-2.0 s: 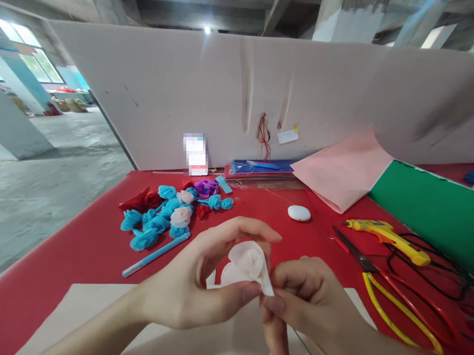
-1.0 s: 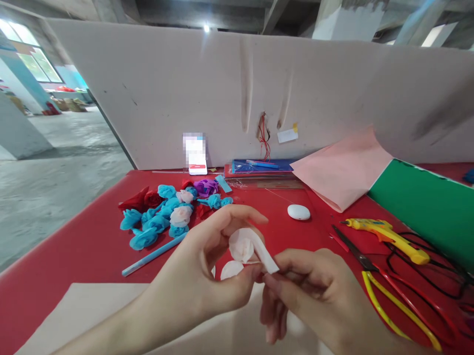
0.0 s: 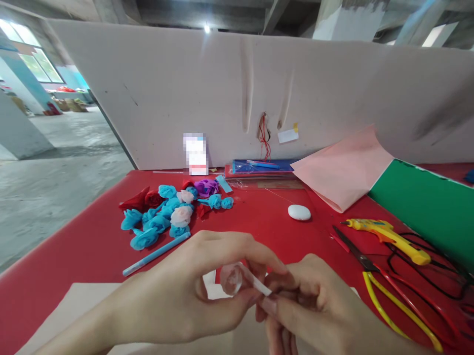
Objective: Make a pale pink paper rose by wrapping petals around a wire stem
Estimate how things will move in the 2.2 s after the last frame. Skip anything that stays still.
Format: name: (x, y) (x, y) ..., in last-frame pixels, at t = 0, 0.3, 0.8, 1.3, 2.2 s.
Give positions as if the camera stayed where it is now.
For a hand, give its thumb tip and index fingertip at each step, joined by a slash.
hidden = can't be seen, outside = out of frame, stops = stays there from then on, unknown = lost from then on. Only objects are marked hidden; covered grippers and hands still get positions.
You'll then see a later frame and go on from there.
pale pink paper rose on wire stem: (236, 279) (235, 291) (247, 289) (247, 280) (241, 266)
left hand: (248, 288)/(282, 280) (242, 294)/(289, 312) (266, 330)/(288, 291) (258, 298)/(283, 276) (251, 270)/(277, 267)
right hand: (252, 297)/(260, 331) (260, 294)/(268, 335) (263, 282)/(273, 333) (266, 281)/(271, 325) (261, 286)/(269, 322)

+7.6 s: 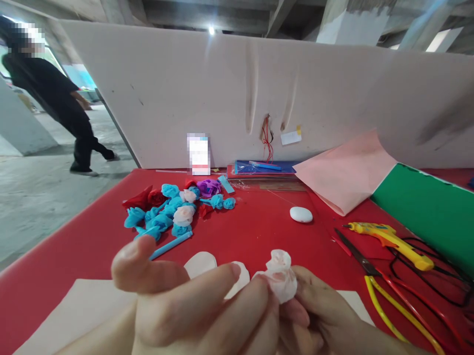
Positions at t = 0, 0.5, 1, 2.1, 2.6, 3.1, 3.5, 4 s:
pale pink paper rose on wire stem: (280, 277) (284, 284) (288, 300) (277, 269) (282, 259) (288, 277) (287, 284) (288, 286)
right hand: (283, 269)/(286, 315) (291, 270)/(276, 304) (279, 287)/(269, 325) (276, 260)/(270, 295) (283, 255)/(279, 284) (289, 264)/(282, 295) (286, 270)/(279, 304) (287, 272)/(277, 300)

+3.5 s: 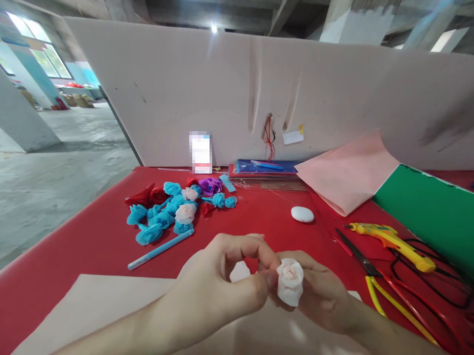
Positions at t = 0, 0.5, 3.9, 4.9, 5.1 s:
pale pink paper rose on wire stem: (290, 281) (291, 284) (274, 272) (267, 296) (269, 311)
left hand: (273, 275)/(267, 292) (273, 275)/(267, 291) (260, 282)/(292, 297) (250, 286)/(272, 297) (249, 296)/(271, 311)
right hand: (289, 267)/(282, 301) (290, 269)/(280, 296) (273, 280)/(268, 305) (274, 296)/(291, 313) (278, 306)/(292, 324)

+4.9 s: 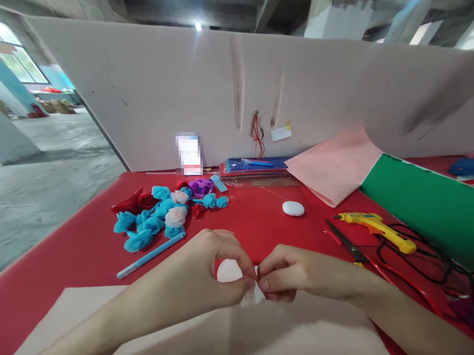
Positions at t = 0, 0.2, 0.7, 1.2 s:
pale pink paper rose on wire stem: (253, 291) (255, 305) (254, 271) (265, 261)
left hand: (237, 283)/(258, 292) (236, 293)/(257, 305) (242, 235)/(251, 246) (227, 248)/(246, 253)
right hand: (259, 290)/(276, 305) (263, 299)/(277, 315) (259, 273)/(272, 291) (267, 258)/(285, 298)

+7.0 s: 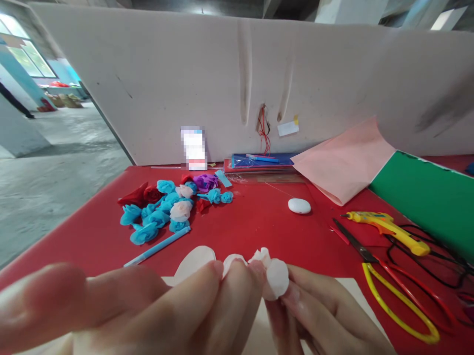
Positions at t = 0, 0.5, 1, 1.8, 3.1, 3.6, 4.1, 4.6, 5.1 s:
pale pink paper rose on wire stem: (271, 275) (278, 273) (285, 271) (286, 272) (295, 279) (290, 307) (284, 296) (287, 286) (291, 275)

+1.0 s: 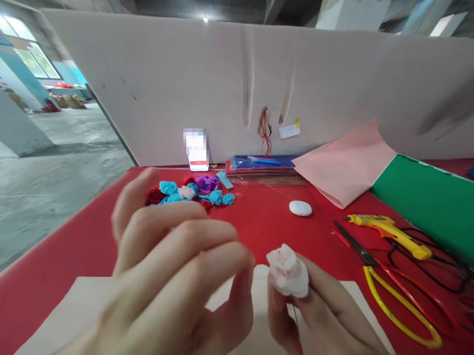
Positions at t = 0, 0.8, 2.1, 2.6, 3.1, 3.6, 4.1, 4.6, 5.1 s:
pale pink paper rose on wire stem: (288, 271) (289, 272) (298, 279) (293, 306) (287, 296) (289, 286) (294, 275) (292, 268) (291, 278)
left hand: (197, 256)/(215, 273) (272, 262)/(277, 282) (272, 263)/(272, 286) (276, 284)/(273, 304) (277, 265)/(270, 288) (269, 258)/(272, 276) (269, 255)/(278, 267) (272, 254)/(274, 271) (282, 267)/(275, 282)
right hand: (286, 263)/(282, 328) (289, 269)/(266, 279) (277, 276)/(277, 308) (276, 290)/(279, 316) (283, 280)/(285, 304) (277, 269)/(292, 299) (286, 265)/(293, 297) (282, 263)/(288, 289) (282, 266)/(287, 291)

